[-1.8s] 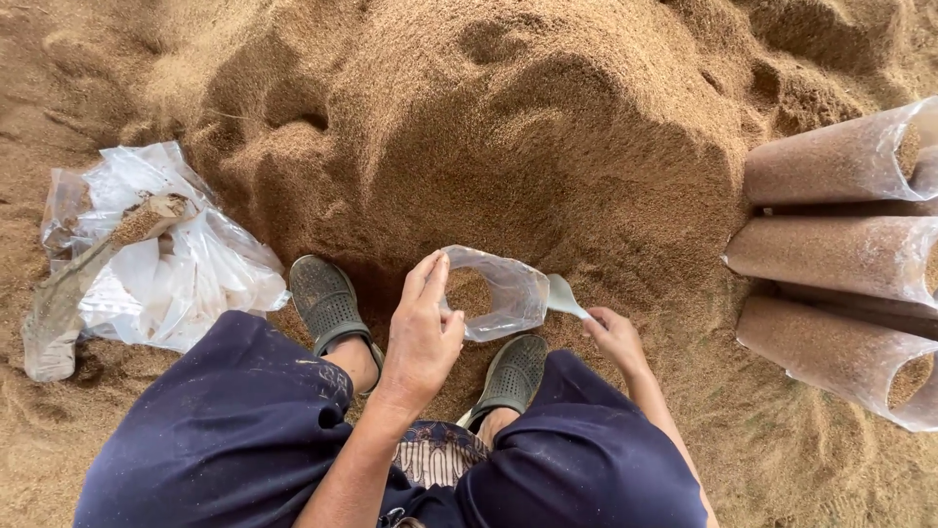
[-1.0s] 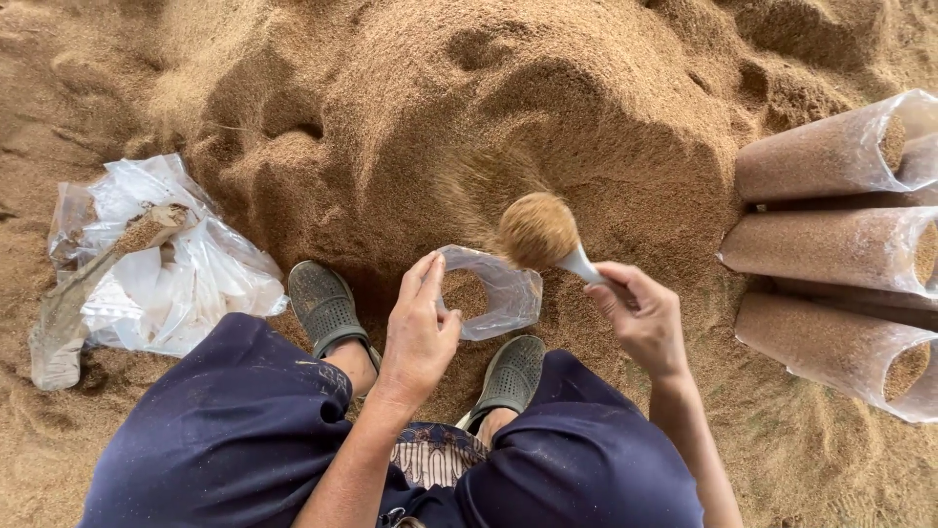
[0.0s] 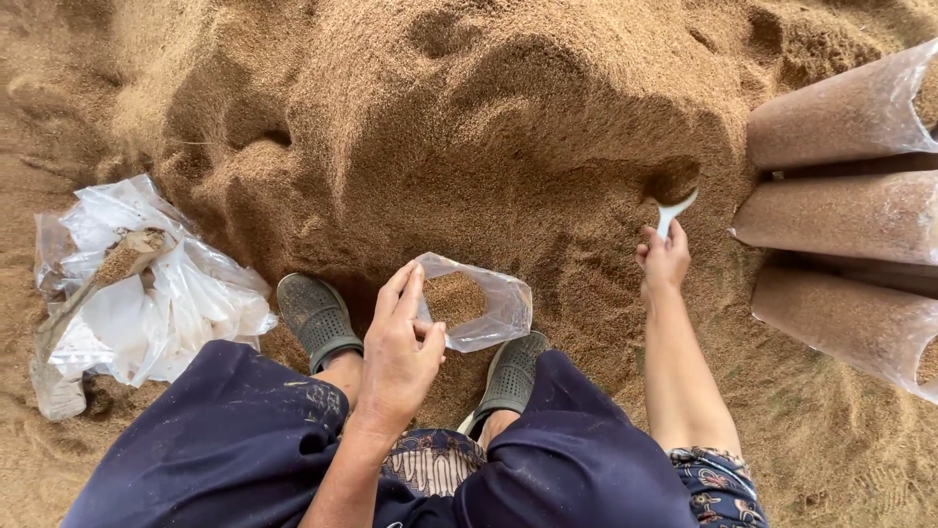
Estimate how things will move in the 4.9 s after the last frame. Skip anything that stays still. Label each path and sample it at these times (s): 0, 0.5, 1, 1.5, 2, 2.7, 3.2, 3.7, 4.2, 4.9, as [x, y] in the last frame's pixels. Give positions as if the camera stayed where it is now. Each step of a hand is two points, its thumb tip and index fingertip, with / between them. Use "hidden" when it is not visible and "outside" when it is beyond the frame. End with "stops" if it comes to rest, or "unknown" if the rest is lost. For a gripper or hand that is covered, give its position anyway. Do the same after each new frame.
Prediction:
white plastic scoop: [671, 205] [616, 197] [514, 249] [674, 228] [634, 158] [582, 223] [642, 212] [602, 186] [503, 273] [615, 207]
right hand: [654, 232]/[672, 220] [623, 259]/[627, 221] [567, 307]/[552, 283] [655, 258]/[676, 245] [630, 216]/[643, 184] [601, 287]/[602, 255] [627, 243]/[648, 228] [612, 249]/[617, 209] [566, 328]/[546, 306] [608, 242]/[626, 220]

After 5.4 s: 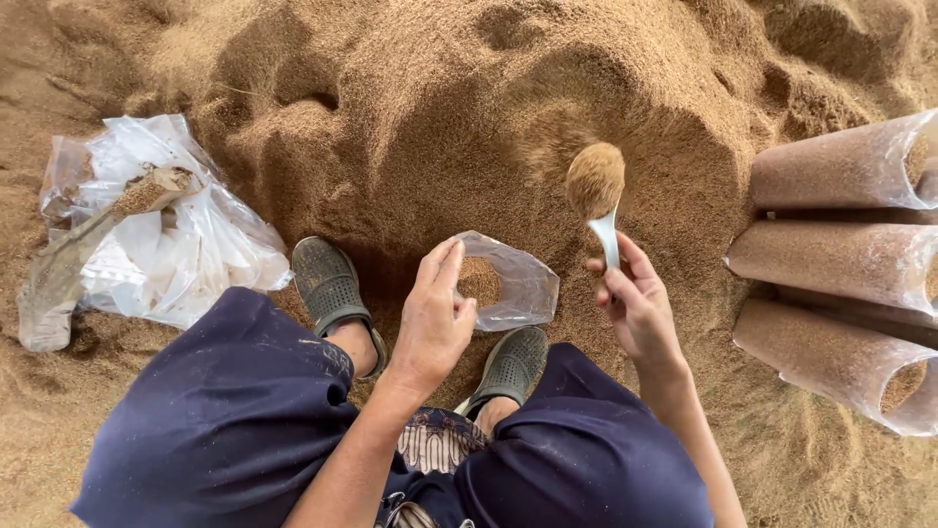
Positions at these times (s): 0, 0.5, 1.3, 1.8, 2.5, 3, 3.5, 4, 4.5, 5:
white plastic scoop: [599, 208] [563, 248] [598, 218] [587, 223] [613, 293] [582, 266] [595, 231] [551, 271] [665, 238] [744, 243]
right hand: [610, 270]/[615, 231] [597, 307]/[591, 285] [589, 253]/[605, 234] [599, 282]/[605, 244] [622, 338]/[627, 311] [592, 300]/[596, 282] [605, 277]/[611, 249] [585, 323]/[580, 289] [642, 286]/[656, 277] [709, 291]/[739, 261]

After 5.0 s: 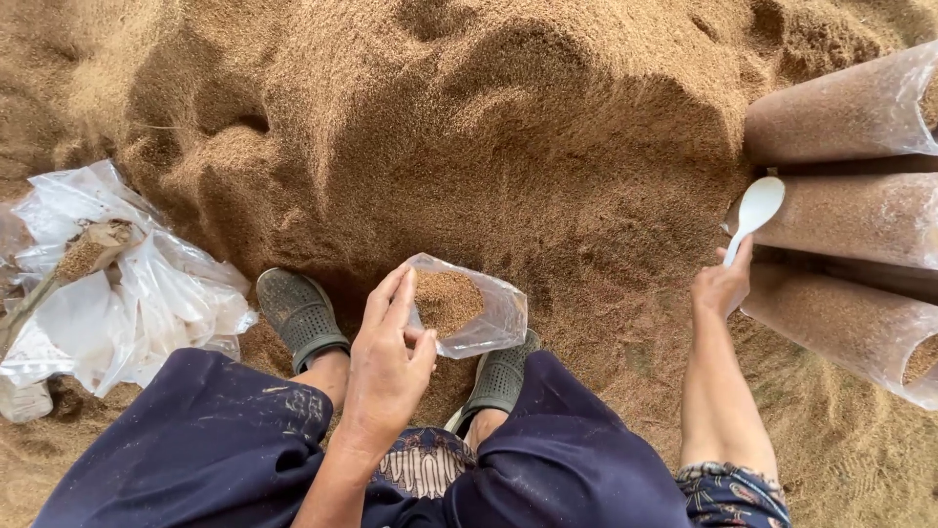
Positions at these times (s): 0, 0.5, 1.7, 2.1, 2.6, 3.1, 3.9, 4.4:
white plastic scoop: [756, 210] [690, 203] [631, 202] [582, 185] [582, 222] [609, 236] [537, 262] [604, 262]
right hand: [719, 266]/[751, 230] [680, 207]/[695, 192] [615, 233]/[631, 213] [594, 251]/[597, 209] [596, 299]/[600, 263] [591, 266]/[612, 250] [578, 329]/[565, 279] [620, 317]/[619, 294]

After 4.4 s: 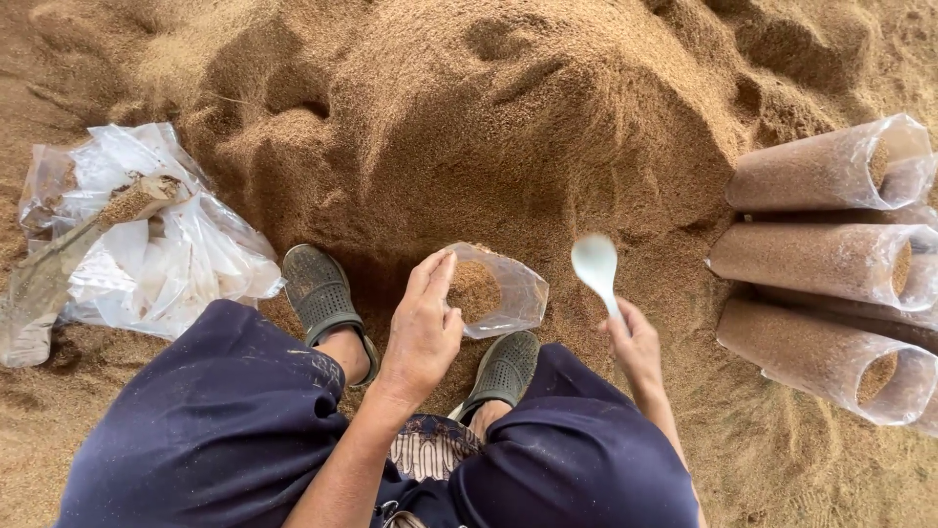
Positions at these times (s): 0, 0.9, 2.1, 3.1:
white plastic scoop: [598, 271] [571, 214] [645, 203] [528, 264]
left hand: [452, 314]/[450, 253] [456, 312]/[453, 250] [468, 302]/[457, 249] [453, 322]/[448, 263]
right hand: [609, 319]/[608, 301] [593, 260]/[589, 237] [628, 227]/[641, 219] [596, 315]/[579, 298]

